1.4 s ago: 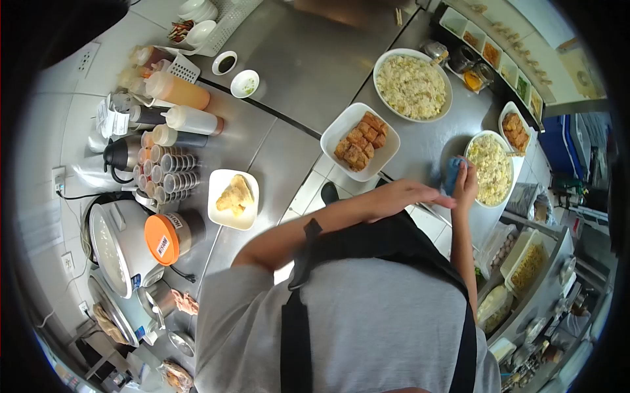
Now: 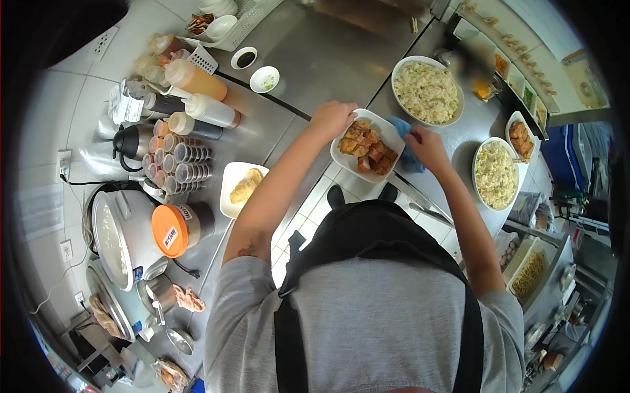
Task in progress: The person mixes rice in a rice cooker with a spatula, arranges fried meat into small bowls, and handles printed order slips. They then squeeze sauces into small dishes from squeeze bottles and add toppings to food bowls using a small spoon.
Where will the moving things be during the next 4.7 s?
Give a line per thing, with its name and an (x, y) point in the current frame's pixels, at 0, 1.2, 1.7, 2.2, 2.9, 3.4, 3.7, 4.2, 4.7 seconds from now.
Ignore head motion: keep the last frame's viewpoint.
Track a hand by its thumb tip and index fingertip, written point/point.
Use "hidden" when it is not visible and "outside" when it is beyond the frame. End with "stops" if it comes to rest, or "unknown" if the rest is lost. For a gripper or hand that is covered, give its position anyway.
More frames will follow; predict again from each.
blue cloth: (407, 145) (417, 157) (426, 150) stops
white square bowl of fried meat: (367, 145) (360, 122) stops
left hand: (356, 115)/(355, 110) (351, 136)/(342, 103) (360, 148)/(353, 105) (356, 147)/(351, 105) (345, 141)/(339, 110) (355, 148)/(349, 113) (354, 145)/(349, 111) (356, 145)/(350, 114) (356, 144)/(350, 117)
right hand: (407, 137)/(410, 134) (418, 140)/(429, 126) (378, 146)/(388, 121) (368, 148)/(382, 111) (374, 148)/(387, 107) (372, 146)/(381, 111) (373, 146)/(380, 111) (369, 141)/(377, 109) (370, 142)/(374, 111)

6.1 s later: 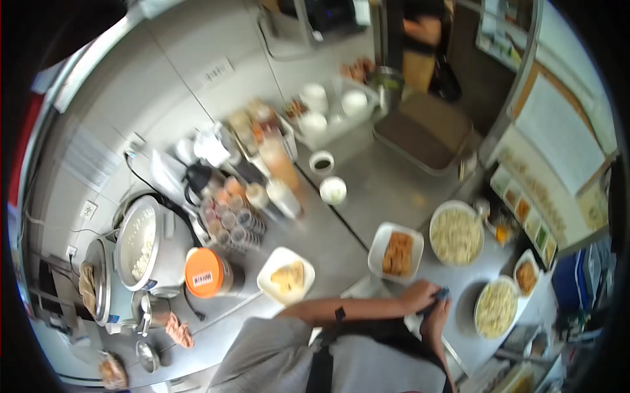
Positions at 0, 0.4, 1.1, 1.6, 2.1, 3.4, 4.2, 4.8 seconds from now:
white printed order slip: hidden hidden hidden outside (252, 176) outside hidden hidden
white printed order slip: hidden hidden hidden (331, 7) (292, 175) outside hidden outside
left hand: (433, 300)/(438, 294) (427, 304)/(427, 302) (249, 266)/(248, 249) (254, 217)/(254, 202) (235, 172)/(254, 164) outside unknown
right hand: (440, 299)/(442, 290) (465, 283)/(461, 294) outside outside (298, 148)/(289, 154) outside unknown

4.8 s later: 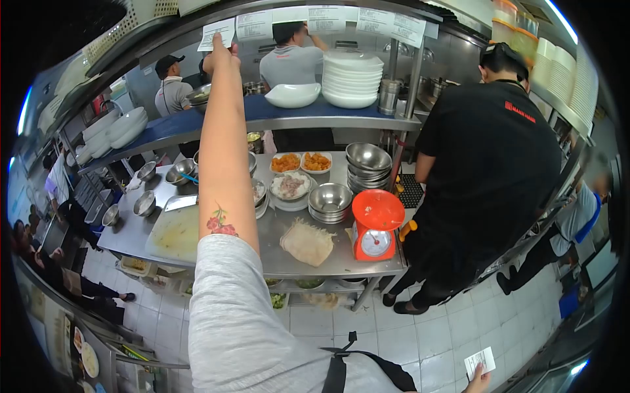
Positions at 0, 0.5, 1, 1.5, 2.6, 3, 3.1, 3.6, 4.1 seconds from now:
white printed order slip: (479, 364) (520, 369) (550, 361) (568, 361) (590, 237) (584, 157) (581, 142) hidden hidden
left hand: (215, 32)/(218, 41) (393, 183)/(404, 160) (566, 337)/(575, 333) unknown
right hand: (479, 366)/(480, 370) (518, 369)/(521, 367) (552, 364)/(555, 356) unknown

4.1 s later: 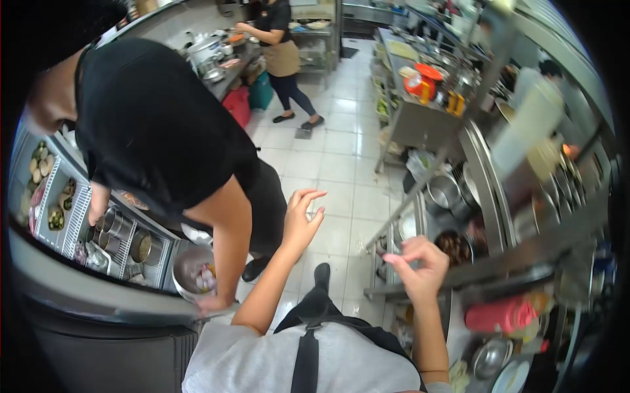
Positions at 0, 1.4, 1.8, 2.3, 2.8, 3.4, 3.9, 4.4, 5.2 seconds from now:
beige cloth: hidden (187, 37) (169, 53) (226, 33) (167, 41) (175, 51) stops
left hand: (321, 209)/(322, 195) (205, 46)/(189, 45) (169, 51)/(163, 54) (240, 38)/(229, 35) (175, 49)/(170, 46) (228, 26)/(230, 26) (265, 19)/(269, 20) (282, 28)/(282, 29) (273, 25)/(272, 24)
right hand: (390, 252)/(402, 257) (265, 71)/(266, 70) (267, 64)/(269, 63) (227, 36)/(222, 37) (241, 40)/(235, 40) (275, 25)/(276, 24) (294, 28)/(294, 26) stops

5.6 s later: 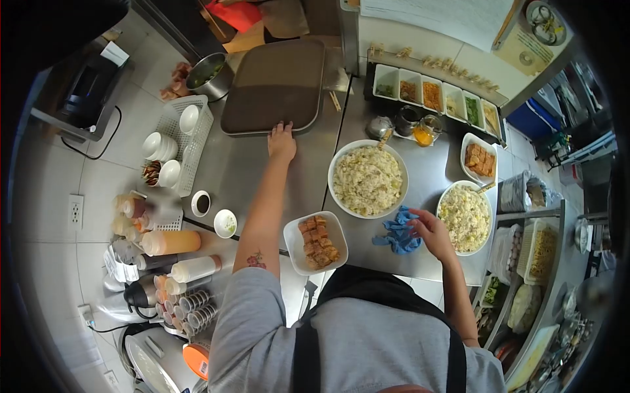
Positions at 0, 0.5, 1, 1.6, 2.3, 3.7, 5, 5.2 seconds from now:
white square bowl of fried meat: (316, 243) (316, 243) (316, 243) (316, 243) (316, 243) (316, 243) (305, 222) (305, 209)
brown serving tray: (274, 86) (272, 105) (272, 105) (273, 113) stops
wooden clothespin: (335, 100) (342, 92) (351, 84) (507, 93) hidden hidden hidden hidden
round white bowl of fried rice: (368, 179) (368, 179) (368, 179) (368, 179) (368, 179) (266, 93) (249, 79) (249, 79)
left hand: (289, 140)/(289, 120) (289, 170)/(286, 146) (285, 168)/(285, 146) (261, 251)/(262, 241) (290, 267)/(296, 262) (293, 252)/(294, 245) (268, 341)/(266, 336) (268, 336)/(265, 331)
right hand: (415, 220)/(410, 211) (332, 97)/(329, 88) (355, 73)/(355, 70) (510, 91)/(510, 88) (502, 92)/(503, 87) (292, 94)/(287, 97) (331, 231)/(327, 219) (330, 215)/(326, 206)

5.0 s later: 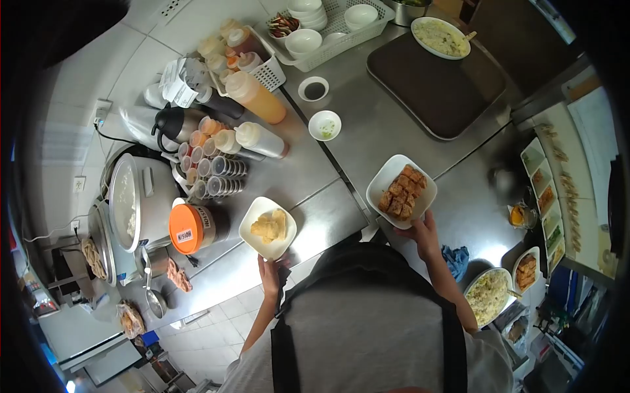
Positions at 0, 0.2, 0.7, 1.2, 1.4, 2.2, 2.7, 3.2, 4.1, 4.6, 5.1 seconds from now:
blue cloth: (455, 261) (455, 261) (455, 261) (455, 261) (455, 261) (455, 261) (455, 261) (455, 261) (449, 191) (443, 185) (470, 204)
white square bowl of fried meat: (402, 192) (413, 184) (484, 92) (489, 75) stops
white square plate of spring rolls: (268, 228) (270, 227) (361, 142) (403, 80) (406, 77) (412, 73) (411, 74) (408, 75) (407, 73) (407, 73) (412, 70)
left hand: (267, 256)/(266, 248) (272, 252)/(271, 243) (332, 156)/(335, 151) (378, 77)/(379, 76) (385, 74)/(382, 72) (387, 81)/(399, 54) (395, 84)/(404, 53) (398, 61)/(431, 67) (402, 92)/(405, 85) (383, 69)/(380, 59) (385, 59)/(386, 56)
right hand: (413, 218)/(415, 204) (427, 207)/(425, 196) (491, 113)/(485, 109) (495, 93)/(493, 90) (493, 95)/(496, 95) (420, 100)/(417, 96) (448, 289)/(450, 291) (434, 324)/(434, 327) (460, 182)/(468, 166) (435, 129)/(439, 117) (468, 205)/(476, 203)

